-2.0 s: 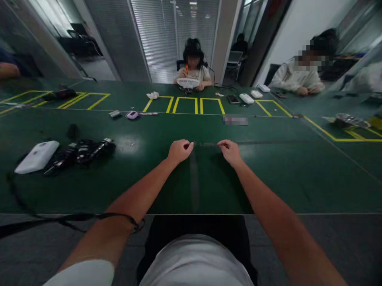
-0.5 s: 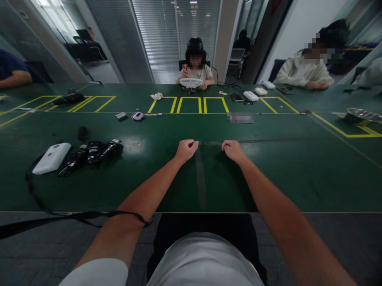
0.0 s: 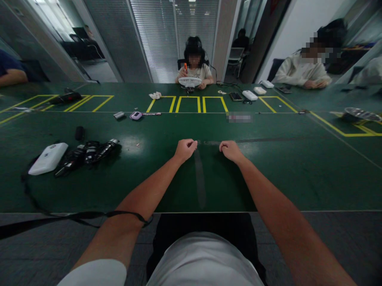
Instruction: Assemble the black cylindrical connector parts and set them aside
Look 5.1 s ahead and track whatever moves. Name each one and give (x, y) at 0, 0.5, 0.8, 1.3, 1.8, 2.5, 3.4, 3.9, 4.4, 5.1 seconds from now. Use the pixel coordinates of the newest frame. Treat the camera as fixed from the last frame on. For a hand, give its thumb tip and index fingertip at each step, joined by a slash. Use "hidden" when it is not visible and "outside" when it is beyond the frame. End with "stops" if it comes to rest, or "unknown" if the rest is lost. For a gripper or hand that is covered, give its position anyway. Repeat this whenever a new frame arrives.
black cylindrical connector with silver tip and bundled cable: (108, 149) (108, 149) (108, 149) (108, 149) (109, 147) (193, 144) (200, 148) stops
left hand: (197, 141)/(196, 149) (197, 142)/(196, 149) (197, 142)/(196, 149) (169, 141)/(172, 135) (119, 149)/(112, 147) (195, 148)/(196, 139) (203, 152)/(206, 142) (206, 151)/(205, 143) (204, 151)/(206, 143) (202, 153)/(207, 144)
right hand: (224, 149)/(220, 152) (223, 149)/(219, 152) (223, 149)/(219, 152) (223, 150)/(218, 153) (222, 150)/(218, 154) (222, 149)/(218, 153) (222, 150)/(217, 153) (221, 150)/(217, 153) (221, 150)/(217, 153) (217, 152)/(209, 149)

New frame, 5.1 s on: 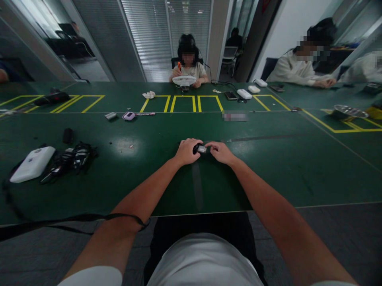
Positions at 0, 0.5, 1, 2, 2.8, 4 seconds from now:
right hand: (213, 151)/(205, 148) (212, 153)/(203, 149) (212, 152)/(202, 148) (215, 148)/(206, 145) (215, 149)/(207, 139) (215, 150)/(211, 153)

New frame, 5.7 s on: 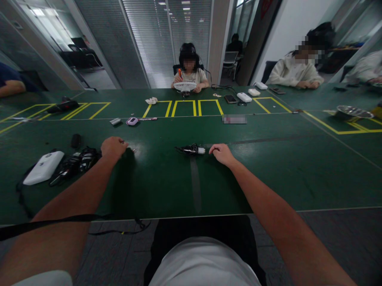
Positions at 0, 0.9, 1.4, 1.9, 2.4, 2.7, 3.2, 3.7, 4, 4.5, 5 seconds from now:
left hand: (128, 141)/(124, 143) (203, 155)/(205, 153) (203, 154)/(204, 153) (204, 158)/(202, 143) (196, 155)/(200, 147) stops
right hand: (215, 152)/(209, 154) (207, 150)/(205, 153) (204, 153)/(204, 156) (210, 147)/(209, 150) (207, 151)/(206, 152) stops

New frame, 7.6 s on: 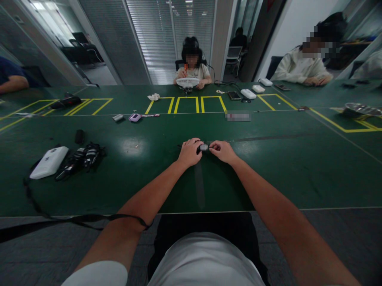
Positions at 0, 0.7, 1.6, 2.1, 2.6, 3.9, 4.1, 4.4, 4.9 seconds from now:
black cylindrical connector with silver tip and bundled cable: (200, 148) (200, 148) (197, 146) (203, 143) (202, 143) (305, 141) (310, 147) (309, 147) (306, 147)
left hand: (200, 152)/(204, 145) (200, 152)/(204, 145) (200, 149)/(201, 142) (209, 145)/(208, 137) (211, 145)/(210, 136) (200, 146)/(201, 147) stops
right hand: (210, 150)/(210, 149) (210, 150)/(209, 149) (214, 146)/(210, 145) (213, 135)/(208, 132) (208, 138)/(206, 131) (290, 137)/(291, 134) (298, 142)/(300, 141) (295, 140)/(300, 140) (290, 141)/(301, 139)

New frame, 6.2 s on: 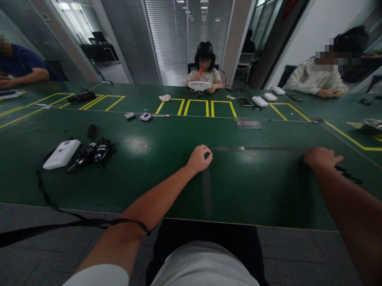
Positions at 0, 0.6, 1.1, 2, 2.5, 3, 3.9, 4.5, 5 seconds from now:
left hand: (212, 154)/(212, 156) (213, 155)/(213, 157) (214, 156)/(213, 157) (223, 166)/(213, 170) (222, 165)/(211, 169) (214, 161)/(207, 166) (212, 159)/(213, 163) (212, 159)/(213, 163) (210, 161)/(210, 165)
right hand: (308, 152)/(310, 152) (265, 143)/(262, 143) (227, 152)/(223, 156) (236, 153)/(233, 157) stops

